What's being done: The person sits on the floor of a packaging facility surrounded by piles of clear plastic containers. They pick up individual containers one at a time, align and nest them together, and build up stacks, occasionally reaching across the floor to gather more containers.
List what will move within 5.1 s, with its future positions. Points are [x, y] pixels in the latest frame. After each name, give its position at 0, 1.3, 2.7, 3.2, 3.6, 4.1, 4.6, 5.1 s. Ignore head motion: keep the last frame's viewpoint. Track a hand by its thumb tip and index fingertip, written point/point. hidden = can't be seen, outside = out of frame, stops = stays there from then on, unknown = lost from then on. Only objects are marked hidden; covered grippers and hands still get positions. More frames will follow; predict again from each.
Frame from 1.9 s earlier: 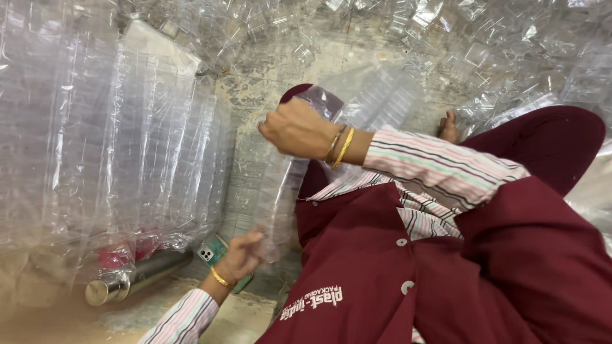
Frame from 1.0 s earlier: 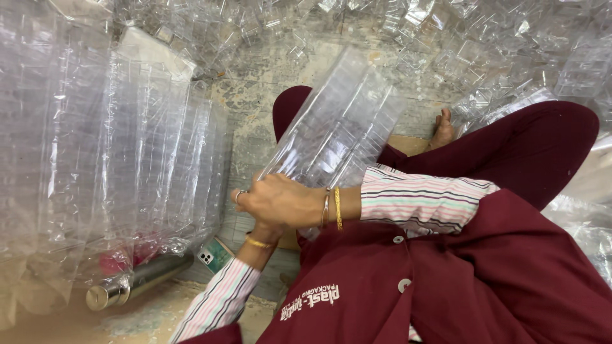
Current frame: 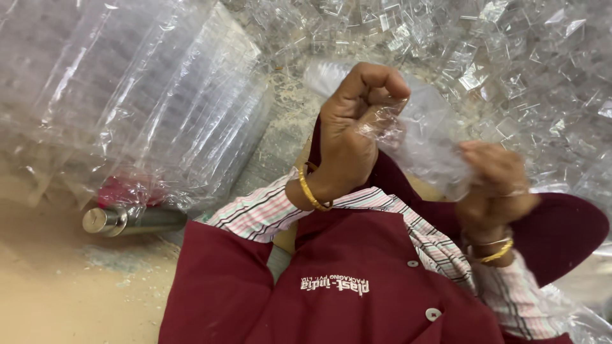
right hand: [462, 167]/[470, 151] [422, 55]/[434, 50] [368, 83]/[374, 61] [366, 91]/[372, 70] [362, 98]/[367, 80] [399, 126]/[401, 119] [394, 158]/[398, 153] [385, 161]/[391, 155]

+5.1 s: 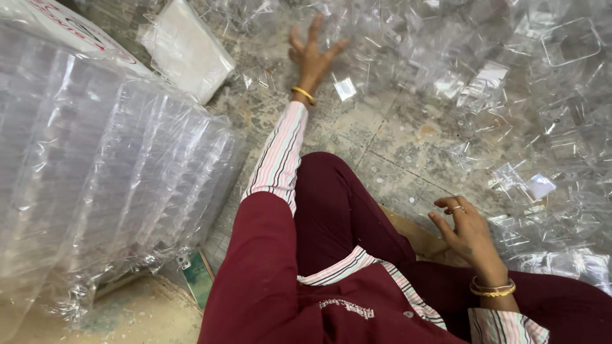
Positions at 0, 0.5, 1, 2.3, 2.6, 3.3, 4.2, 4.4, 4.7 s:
stack of nested clear containers: hidden hidden hidden [525, 159] [553, 162] [503, 170] [476, 180] [470, 183] [547, 203]
left hand: [351, 37]/[318, 7] [362, 41]/[343, 2] [339, 57]/[309, 17] [472, 122]/[469, 118] [477, 133]/[480, 123] [488, 152]/[483, 147] [469, 174]/[468, 172] [460, 178]/[452, 176] [477, 198]/[479, 193]
right hand: [430, 215]/[438, 204] [436, 211]/[444, 201] [441, 203]/[448, 193] [528, 153]/[534, 126] [580, 161]/[563, 142] [545, 180]/[530, 151] [480, 198]/[494, 154] [482, 205]/[494, 159] [574, 225]/[558, 179]

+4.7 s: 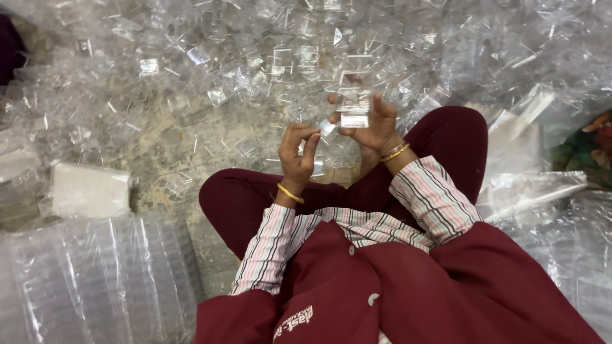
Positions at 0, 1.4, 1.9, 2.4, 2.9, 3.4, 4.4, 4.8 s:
stack of nested clear containers: [355, 97] [323, 127] [361, 118] [365, 105] [342, 121] [343, 119] [335, 127] [336, 130]
small clear plastic container: hidden hidden hidden hidden hidden [302, 104] [313, 115] hidden
left hand: [316, 134]/[315, 130] [303, 114]/[303, 95] [339, 111]/[332, 88] [338, 120]/[327, 100] [338, 126]/[323, 97] [312, 115]/[303, 98] [315, 116]/[315, 110] [316, 115]/[318, 114]
right hand: [378, 95]/[345, 79] [335, 151]/[332, 118] [382, 111]/[371, 96] [378, 109]/[379, 86] [349, 128]/[346, 102] [343, 129]/[351, 101] [338, 137]/[342, 111] [339, 142]/[338, 116]

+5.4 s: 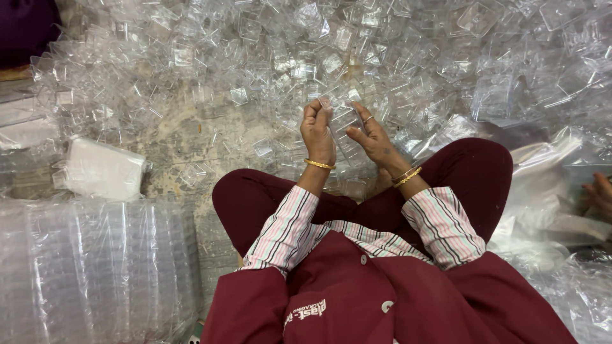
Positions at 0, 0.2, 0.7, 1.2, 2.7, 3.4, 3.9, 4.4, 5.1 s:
stack of nested clear containers: [344, 119] [344, 120] [362, 103] [346, 118] [210, 200] [202, 244] [215, 247] [217, 249] [216, 267]
left hand: [326, 107]/[325, 101] [325, 103]/[327, 102] [335, 139]/[326, 116] [284, 89]/[277, 71] [244, 185]/[222, 171] [235, 212]/[200, 225] [248, 223]/[213, 230] [248, 229]/[214, 246] [235, 175]/[261, 162]
right hand: [346, 129]/[348, 101] [345, 133]/[347, 103] [375, 107]/[371, 81] [347, 128]/[351, 95] [349, 147]/[351, 134] [488, 154]/[493, 156] unknown

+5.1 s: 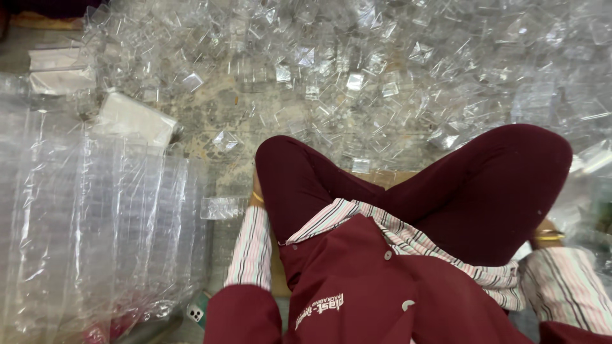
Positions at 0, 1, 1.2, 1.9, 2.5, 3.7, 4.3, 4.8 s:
stack of nested clear containers: hidden hidden hidden hidden hidden [384, 145] [373, 154] [373, 162]
left hand: [253, 143]/[279, 136] [365, 153]/[388, 142] [356, 151]/[377, 128] [378, 172]/[380, 148] [375, 138]/[349, 107] [366, 142]/[359, 133] [354, 141]/[354, 129] [357, 169]/[364, 160]
right hand: [533, 155]/[535, 155] [520, 148]/[531, 142] [512, 138]/[525, 131] [500, 139]/[505, 116] [452, 114]/[492, 84] [383, 147]/[381, 152] [369, 168]/[372, 140] [375, 181]/[372, 148]

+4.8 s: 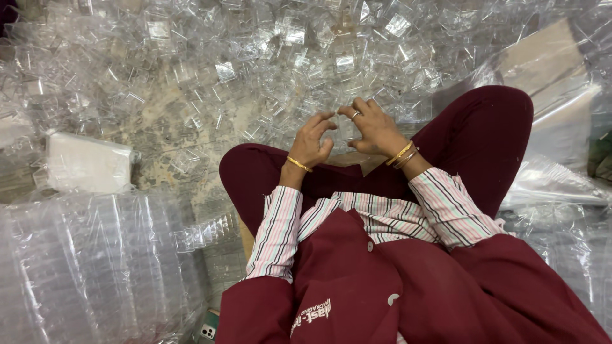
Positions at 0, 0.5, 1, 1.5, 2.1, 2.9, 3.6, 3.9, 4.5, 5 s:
stack of nested clear containers: [344, 127] [346, 129] [351, 114] [352, 107] [329, 125] [343, 123] [358, 101] [349, 100] [341, 101] [321, 119]
small clear plastic container: hidden hidden hidden [301, 108] [317, 114] hidden hidden hidden hidden hidden
small clear plastic container: hidden hidden hidden hidden hidden hidden hidden hidden [260, 118] [281, 113]
left hand: [329, 138]/[334, 127] [332, 129]/[330, 120] [313, 111]/[311, 102] [304, 98]/[296, 90] [320, 124]/[322, 108] [337, 128]/[326, 116] [311, 135]/[296, 116] [327, 146]/[313, 111] [241, 123]/[247, 98] [268, 112]/[271, 88]
right hand: [351, 146]/[340, 112] [345, 149]/[339, 113] [336, 136]/[345, 100] [344, 125]/[353, 92] [334, 141]/[331, 106] [347, 105]/[346, 91] [377, 83]/[361, 77] [362, 91]/[357, 74] [337, 115]/[345, 81] [327, 142]/[327, 96]

